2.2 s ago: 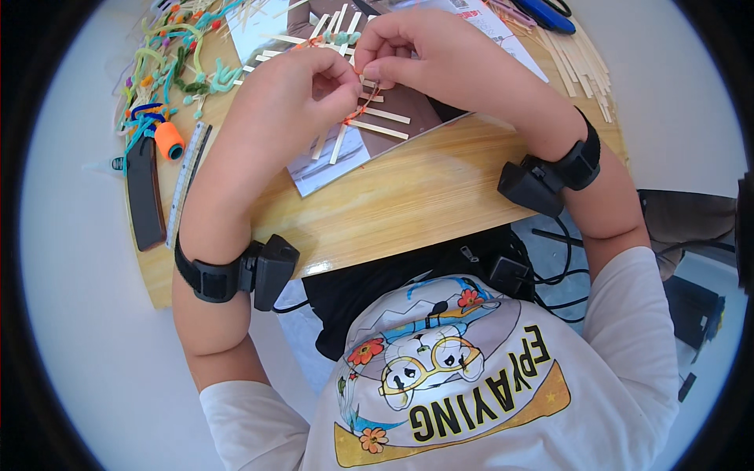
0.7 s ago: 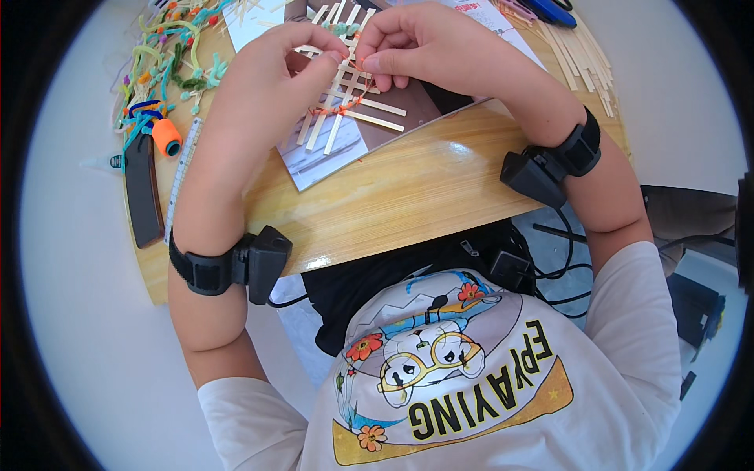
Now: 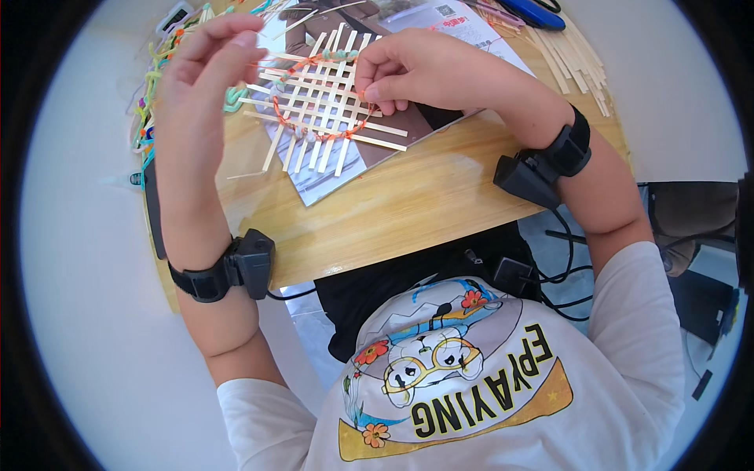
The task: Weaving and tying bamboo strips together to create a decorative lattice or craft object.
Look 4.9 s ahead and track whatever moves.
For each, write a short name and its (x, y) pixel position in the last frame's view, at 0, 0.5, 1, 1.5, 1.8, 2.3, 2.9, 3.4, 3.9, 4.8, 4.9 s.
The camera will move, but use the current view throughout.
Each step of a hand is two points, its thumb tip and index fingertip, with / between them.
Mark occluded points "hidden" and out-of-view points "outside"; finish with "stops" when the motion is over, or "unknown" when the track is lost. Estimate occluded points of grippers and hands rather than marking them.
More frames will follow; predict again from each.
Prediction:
woven bamboo lattice: (323, 98) (323, 93) (328, 91) (335, 90) stops
orange thread: (309, 71) (185, 121) (353, 96) (361, 82) (364, 83) (361, 78) (360, 84) (362, 86) (359, 87) (358, 80) (358, 80)
left hand: (236, 38)/(252, 25) (94, 137)/(91, 134) (359, 100)/(353, 70) (364, 92)/(363, 91) (359, 89)/(359, 89) (357, 87)/(355, 90) (353, 87)/(353, 91) stops
right hand: (368, 96)/(369, 99) (370, 90)/(373, 94) (363, 88)/(361, 93) (372, 81)/(365, 81) (372, 84)/(367, 77) (375, 78)/(367, 73) (370, 84)/(360, 76) (374, 82)/(369, 78) (369, 84)/(368, 79) (365, 70)/(370, 66) (370, 73)/(375, 68)

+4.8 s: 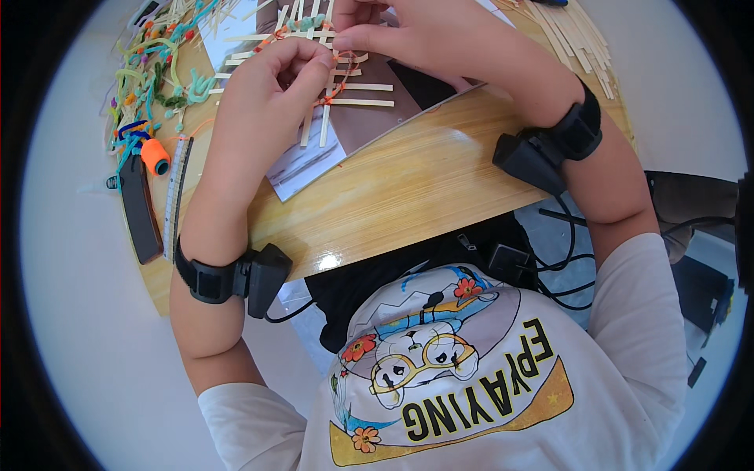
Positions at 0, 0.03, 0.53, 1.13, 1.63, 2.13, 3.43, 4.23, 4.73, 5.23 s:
woven bamboo lattice: (309, 62) (309, 62) (309, 62) (309, 62) (309, 62) (304, 60) (293, 47) (295, 43) (297, 46) (302, 51)
orange thread: (337, 57) (337, 56) (336, 56) (336, 58) (349, 62) (331, 86) (329, 63) (324, 53) (325, 56) (327, 59)
left hand: (328, 60)/(329, 68) (327, 60)/(329, 68) (328, 59)/(327, 65) (307, 66)/(286, 73) (308, 82)/(291, 85) (318, 86)/(301, 89) (317, 64)/(302, 62) (307, 48)/(321, 35) (311, 49)/(323, 25) (313, 61)/(315, 43)
right hand: (345, 45)/(351, 40) (350, 47)/(356, 42) (347, 58)/(355, 49) (371, 41)/(379, 37) (377, 50)/(391, 47) (337, 67)/(343, 64) (344, 57)/(339, 59) (343, 52)/(336, 54) (339, 56)/(331, 57) (342, 60)/(339, 61)

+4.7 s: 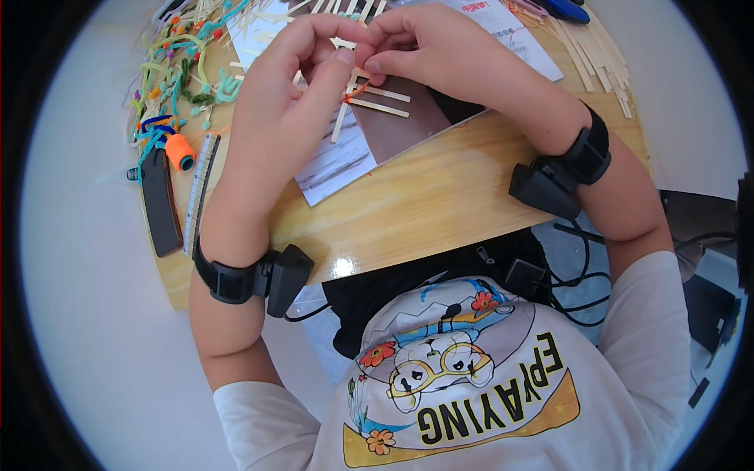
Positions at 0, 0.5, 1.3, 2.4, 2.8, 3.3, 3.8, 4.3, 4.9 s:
orange thread: (357, 66) (359, 68) (362, 72) (350, 54) (354, 63) (338, 53) (330, 51) (342, 58) (336, 52)
left hand: (345, 58)/(357, 35) (345, 70)/(346, 52) (355, 81)/(339, 69) (366, 75)/(352, 64) (367, 82)/(357, 68) (361, 69)/(349, 66) (360, 63)/(349, 65) (368, 67)/(357, 65) (358, 59)/(354, 60)
right hand: (371, 66)/(362, 66) (373, 70)/(370, 72) (387, 68)/(378, 72) (380, 67)/(371, 66) (383, 63)/(370, 62) (378, 70)/(366, 59) (373, 68)/(365, 60) (373, 72)/(366, 54) (373, 75)/(376, 64)

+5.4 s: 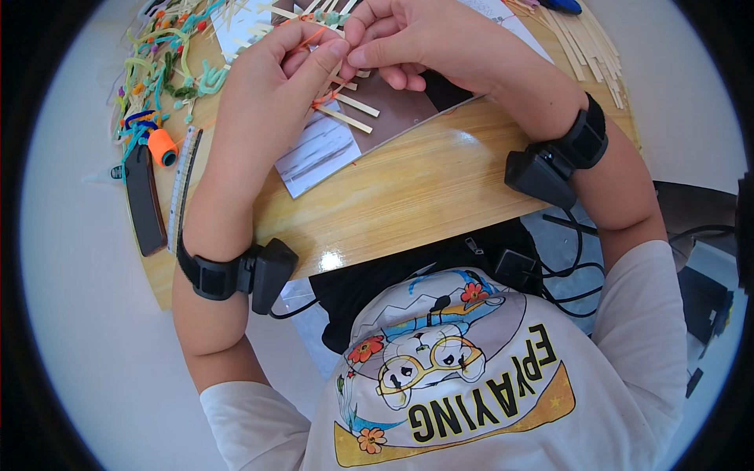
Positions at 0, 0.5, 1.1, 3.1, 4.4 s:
orange thread: (313, 38) (308, 38) (333, 38) (329, 59) (329, 49)
left hand: (343, 44)/(339, 47) (339, 40)/(333, 42) (289, 4)/(319, 15) (342, 74)/(333, 63) (348, 68)/(333, 60)
right hand: (351, 63)/(351, 57) (351, 60)/(348, 60) (351, 67)/(352, 68) (354, 62)/(352, 70) (358, 49)/(355, 51)

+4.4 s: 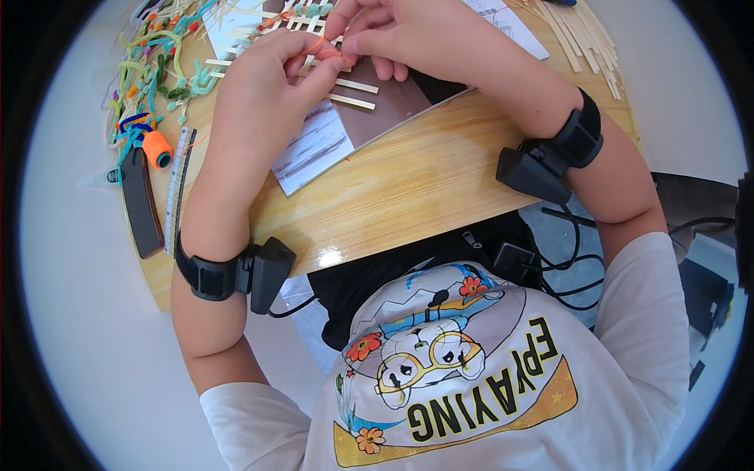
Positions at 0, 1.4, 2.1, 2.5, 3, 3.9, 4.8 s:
woven bamboo lattice: (304, 45) (309, 37) (314, 45) (311, 42) (314, 44) (315, 40) (324, 49)
orange thread: (319, 46) (319, 52) (309, 70) (300, 67) (297, 67) (291, 21) (302, 24)
left hand: (339, 64)/(324, 57) (335, 69)/(319, 64) (310, 73)/(286, 77) (314, 77)/(291, 77) (311, 75)/(289, 75) (312, 59)/(298, 38) (325, 37)/(320, 30)
right hand: (348, 45)/(345, 46) (349, 67)/(353, 55) (378, 45)/(396, 46) (367, 49)/(361, 44) (369, 55)/(371, 50) (363, 33)/(372, 40) (342, 50)/(334, 52)

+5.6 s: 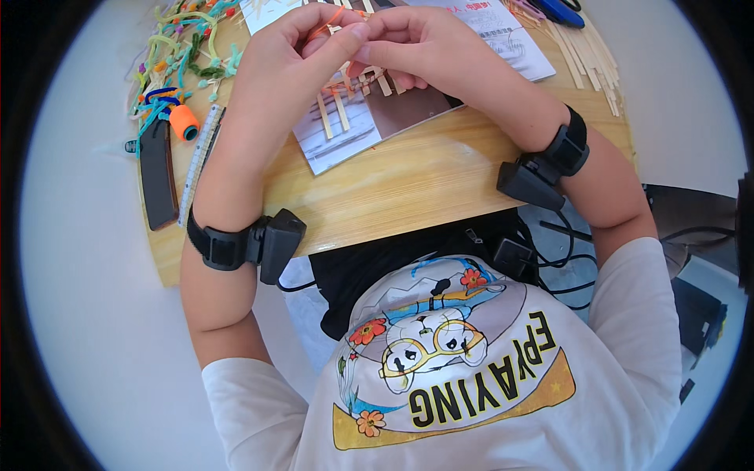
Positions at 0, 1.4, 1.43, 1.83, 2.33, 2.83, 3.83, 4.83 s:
woven bamboo lattice: (344, 57) (347, 48) (356, 43) (359, 37) (353, 35) (351, 30) (354, 34) (354, 37)
orange thread: (336, 19) (376, 97) (383, 91) (383, 97) (374, 65) (384, 88) (371, 63) (362, 75)
left hand: (353, 30)/(351, 26) (250, 34)/(250, 23) (282, 42)/(288, 26) (369, 87)/(394, 74) (354, 76)/(369, 52) (362, 87)/(368, 71) (368, 54)/(362, 49) (344, 83)/(345, 68)
right hand: (352, 58)/(347, 61) (389, 77)/(382, 67) (392, 69)/(386, 61) (393, 43)/(385, 41) (386, 42)/(382, 42) (387, 43)/(381, 41) (383, 56)/(383, 54) (385, 53)/(382, 54)

